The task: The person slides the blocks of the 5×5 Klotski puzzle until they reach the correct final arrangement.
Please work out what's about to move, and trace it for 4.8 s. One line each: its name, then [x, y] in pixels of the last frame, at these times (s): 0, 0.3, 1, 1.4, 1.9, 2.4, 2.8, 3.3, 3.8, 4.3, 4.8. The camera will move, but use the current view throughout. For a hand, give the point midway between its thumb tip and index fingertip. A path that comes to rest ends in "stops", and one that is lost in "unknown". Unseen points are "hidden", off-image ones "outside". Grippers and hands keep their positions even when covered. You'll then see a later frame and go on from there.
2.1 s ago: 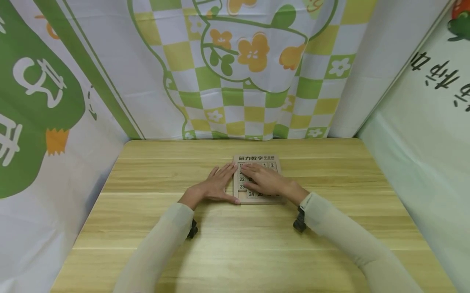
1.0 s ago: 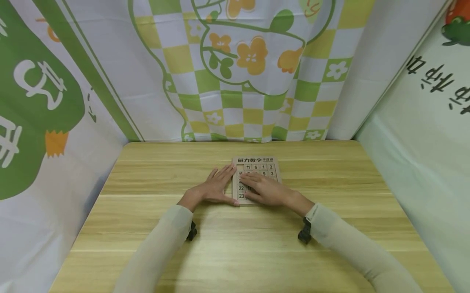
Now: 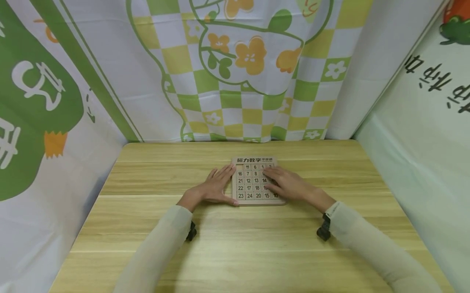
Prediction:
right hand: [267, 178] [273, 174] [269, 174] [264, 174] [266, 175] [275, 181] [278, 188] [280, 202] [279, 204] [275, 193] [275, 192]

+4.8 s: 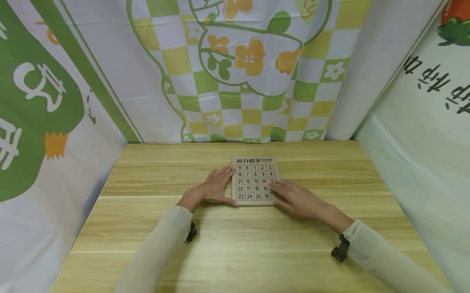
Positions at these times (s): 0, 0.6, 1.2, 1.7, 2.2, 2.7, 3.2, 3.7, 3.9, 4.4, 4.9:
right hand: [274, 193] [271, 192] [256, 199] [247, 203] [246, 205] [256, 204] [260, 203] [258, 195] [256, 190] [249, 182] [244, 178]

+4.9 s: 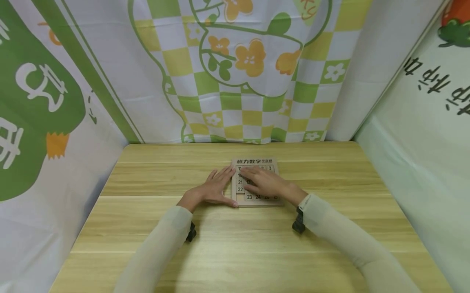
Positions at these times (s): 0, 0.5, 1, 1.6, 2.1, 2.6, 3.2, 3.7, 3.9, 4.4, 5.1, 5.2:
right hand: [245, 178] [244, 182] [245, 187] [251, 186] [266, 180] [273, 176] [265, 177] [265, 177] [266, 176] [274, 180] [279, 199] [279, 202]

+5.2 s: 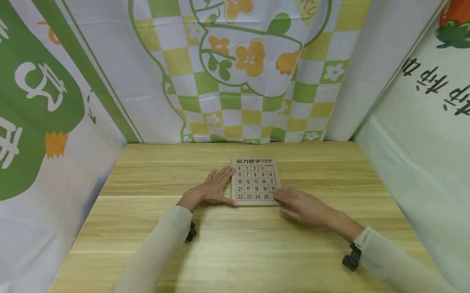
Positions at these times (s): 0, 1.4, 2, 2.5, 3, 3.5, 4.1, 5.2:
right hand: [279, 202] [276, 195] [268, 200] [257, 203] [247, 206] [253, 205] [259, 204] [251, 180]

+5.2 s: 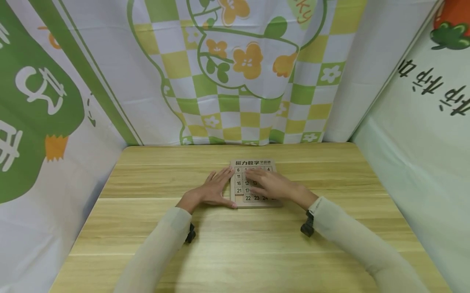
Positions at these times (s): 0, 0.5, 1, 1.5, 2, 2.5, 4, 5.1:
right hand: [250, 181] [244, 179] [243, 184] [244, 188] [255, 186] [269, 178] [265, 177] [278, 185]

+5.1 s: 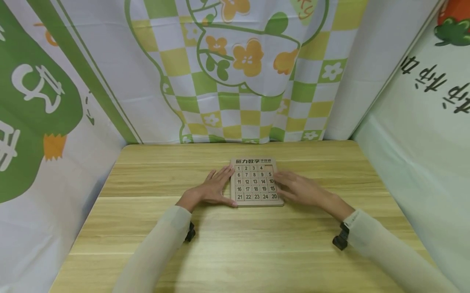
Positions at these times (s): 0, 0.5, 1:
right hand: [278, 184] [278, 200] [278, 204]

